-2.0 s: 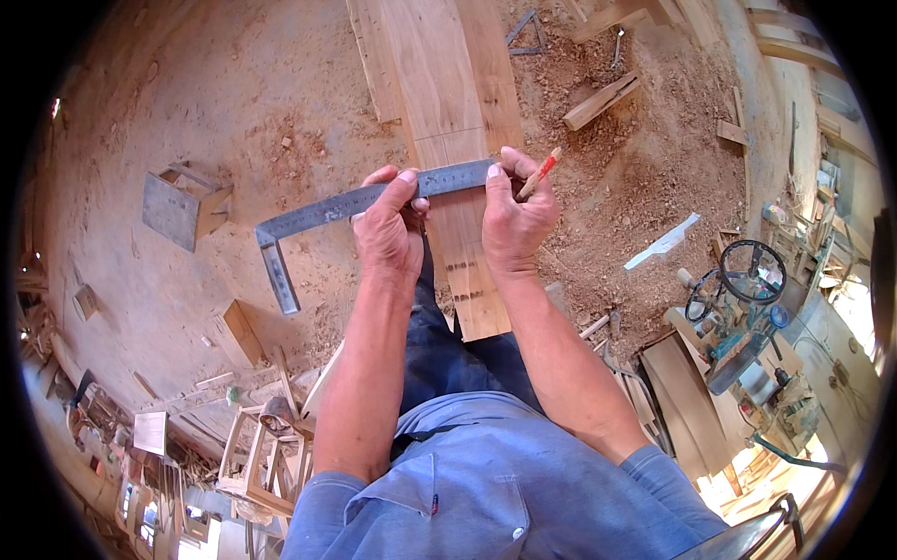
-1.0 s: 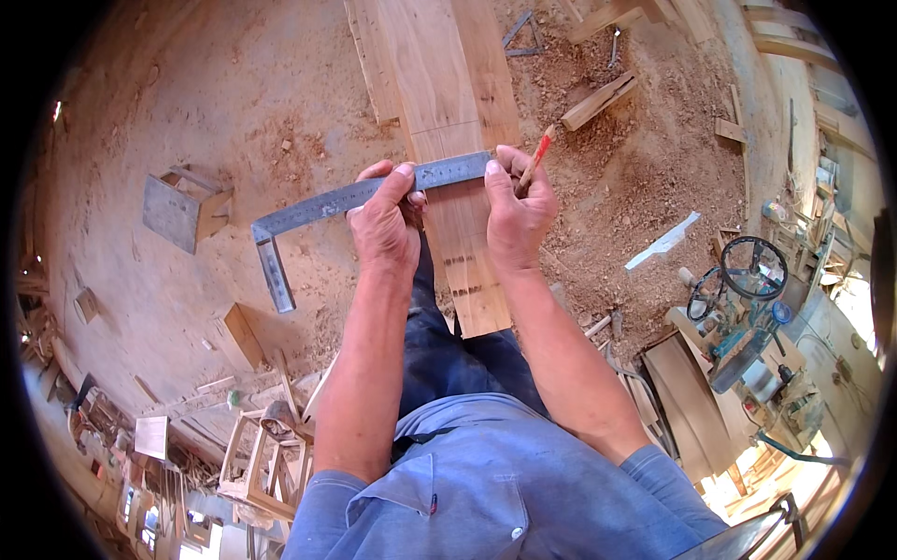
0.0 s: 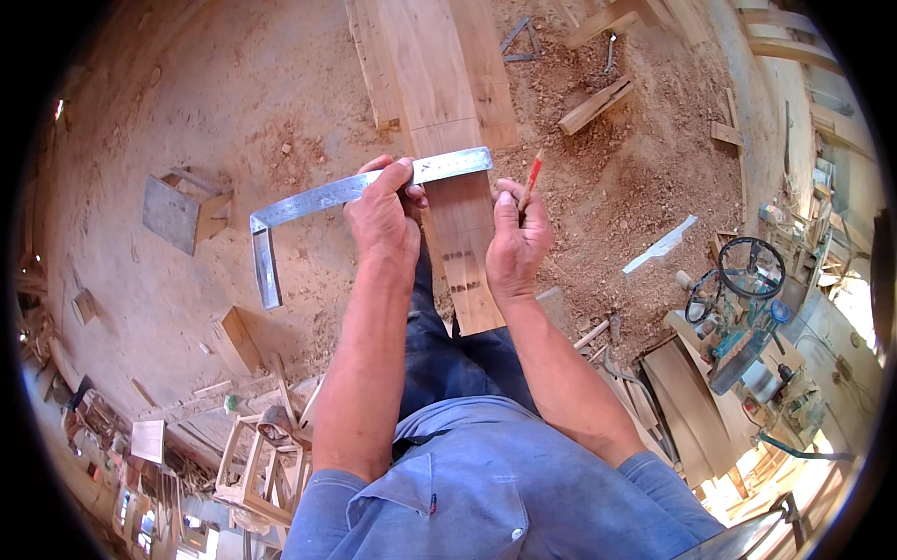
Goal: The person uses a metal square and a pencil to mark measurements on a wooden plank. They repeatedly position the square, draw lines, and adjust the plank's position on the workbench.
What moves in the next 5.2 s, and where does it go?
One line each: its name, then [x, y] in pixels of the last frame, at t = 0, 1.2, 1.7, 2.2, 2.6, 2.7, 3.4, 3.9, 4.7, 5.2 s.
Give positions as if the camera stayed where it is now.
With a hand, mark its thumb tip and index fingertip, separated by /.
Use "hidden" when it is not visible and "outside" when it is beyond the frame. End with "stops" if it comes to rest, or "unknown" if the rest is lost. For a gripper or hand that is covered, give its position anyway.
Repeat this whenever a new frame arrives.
red and tan pencil: [528, 189] [528, 189] [525, 194] [539, 196] [535, 181] [533, 186] [527, 196] [547, 197] [553, 154] [540, 148]
right hand: [505, 196]/[501, 189] [511, 204]/[506, 190] [508, 210]/[505, 196] [520, 216]/[547, 177] [513, 204]/[506, 180] [521, 196]/[506, 181] [529, 212]/[516, 165] [528, 184]/[520, 167] [518, 137]/[522, 144] [504, 137]/[505, 140]

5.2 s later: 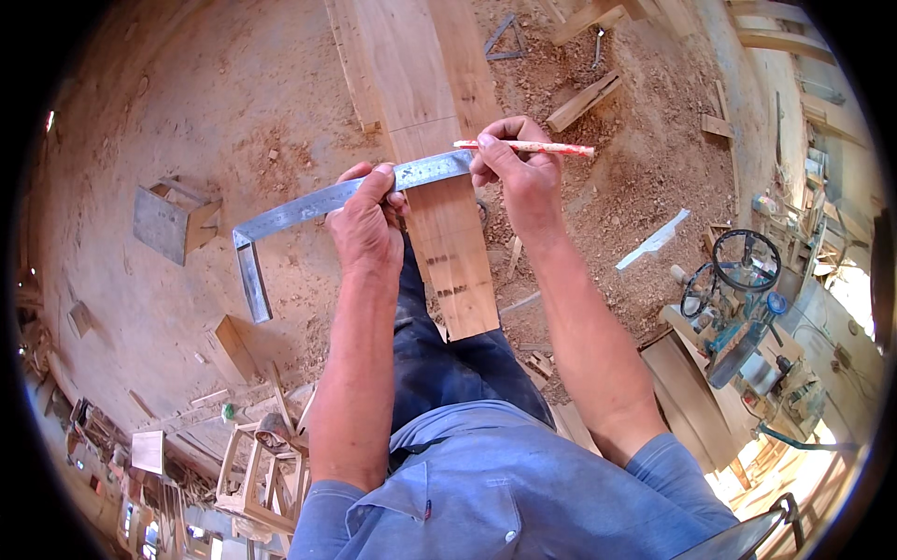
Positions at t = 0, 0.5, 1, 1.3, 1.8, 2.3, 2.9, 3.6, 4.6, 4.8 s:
red and tan pencil: [524, 146] [532, 170] [526, 180] [527, 186] [488, 231] [467, 231] stops
right hand: [487, 136]/[488, 139] [496, 155]/[499, 155] [488, 168]/[493, 166] [488, 173]/[492, 170] [468, 221]/[476, 193] [445, 224]/[460, 194] stops

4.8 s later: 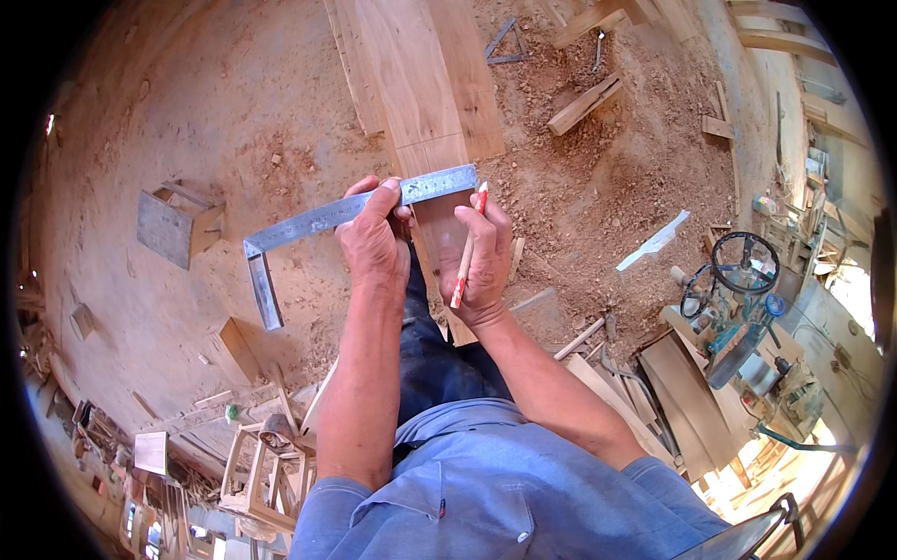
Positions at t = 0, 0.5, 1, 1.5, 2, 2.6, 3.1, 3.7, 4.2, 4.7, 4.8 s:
red and tan pencil: [469, 245] [474, 245] [531, 183] [519, 135] [511, 132] stops
right hand: [449, 236]/[464, 209] [455, 232]/[469, 207] [497, 171]/[488, 158] [474, 139]/[481, 148] [464, 146]/[470, 150] stops

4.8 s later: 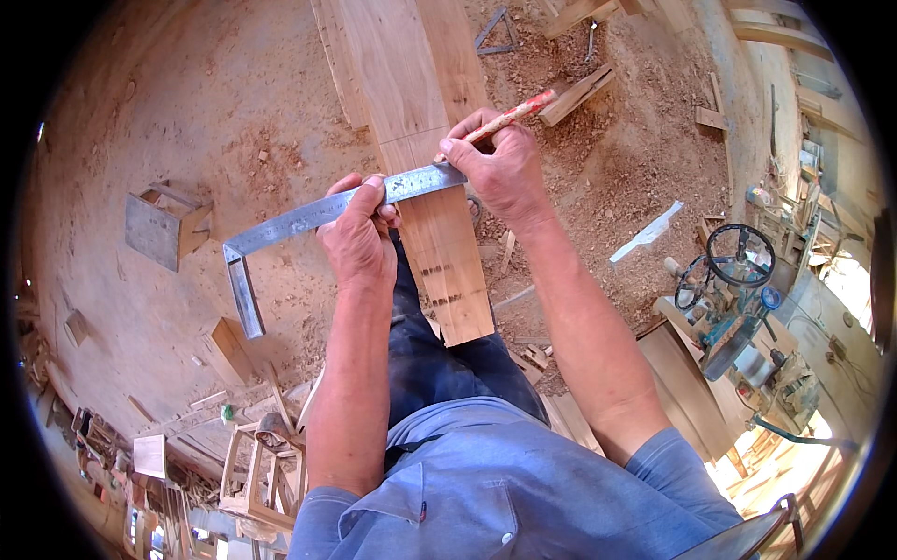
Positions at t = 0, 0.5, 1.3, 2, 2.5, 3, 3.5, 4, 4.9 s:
red and tan pencil: [496, 125] [518, 187] [502, 204] [499, 203] [506, 217] [497, 225] [480, 224] [469, 227] [468, 209]
right hand: [449, 140]/[456, 144] [486, 162]/[484, 144] [474, 179]/[478, 155] [471, 177]/[475, 155] [475, 192]/[483, 170] [471, 197]/[476, 178] [462, 203]/[463, 176] [458, 212]/[458, 177] [451, 188]/[457, 163]

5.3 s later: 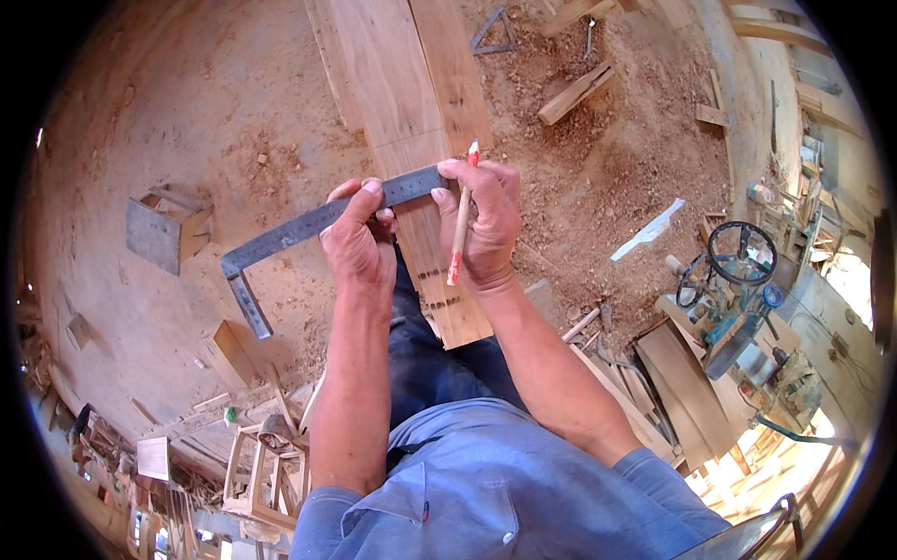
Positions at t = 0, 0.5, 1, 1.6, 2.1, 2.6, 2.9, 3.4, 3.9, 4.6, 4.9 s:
red and tan pencil: [462, 214] [459, 215] [456, 212] [454, 211] [455, 211] [448, 227] stops
right hand: [446, 190]/[450, 168] [442, 193]/[447, 168] [439, 192]/[446, 166] [430, 192]/[444, 164] [433, 195]/[445, 163] [450, 240]/[464, 200] [451, 240]/[463, 202] [445, 242]/[462, 204] stops

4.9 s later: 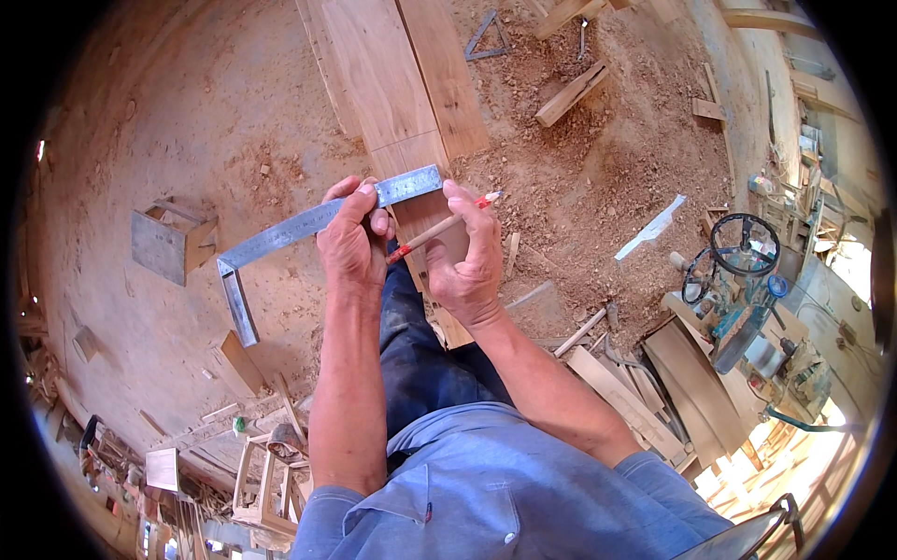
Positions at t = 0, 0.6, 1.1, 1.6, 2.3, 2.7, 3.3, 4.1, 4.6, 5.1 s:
metal L-shaped square: [306, 224] [304, 223] [305, 223] [305, 224] [306, 222] [312, 238] [315, 242] [317, 245] [311, 229] [306, 230]
red and tan pencil: [442, 225] [445, 224] [444, 225] [446, 226] [458, 236] [503, 252] [497, 233] [494, 226] [490, 202] [485, 197]
left hand: [365, 190]/[351, 179] [365, 187]/[350, 180] [366, 189]/[350, 180] [367, 188]/[350, 181] [364, 186]/[349, 180] [372, 204]/[356, 197] [374, 209]/[357, 200] [377, 211]/[361, 203] [371, 199]/[355, 189] [370, 196]/[353, 183]
right hand: [437, 242]/[452, 203] [439, 242]/[454, 204] [442, 240]/[454, 203] [440, 240]/[454, 205] [445, 239]/[466, 211] [463, 231]/[479, 222] [469, 207]/[470, 202] [463, 203]/[466, 203] [459, 188]/[462, 191] [458, 182]/[460, 190]

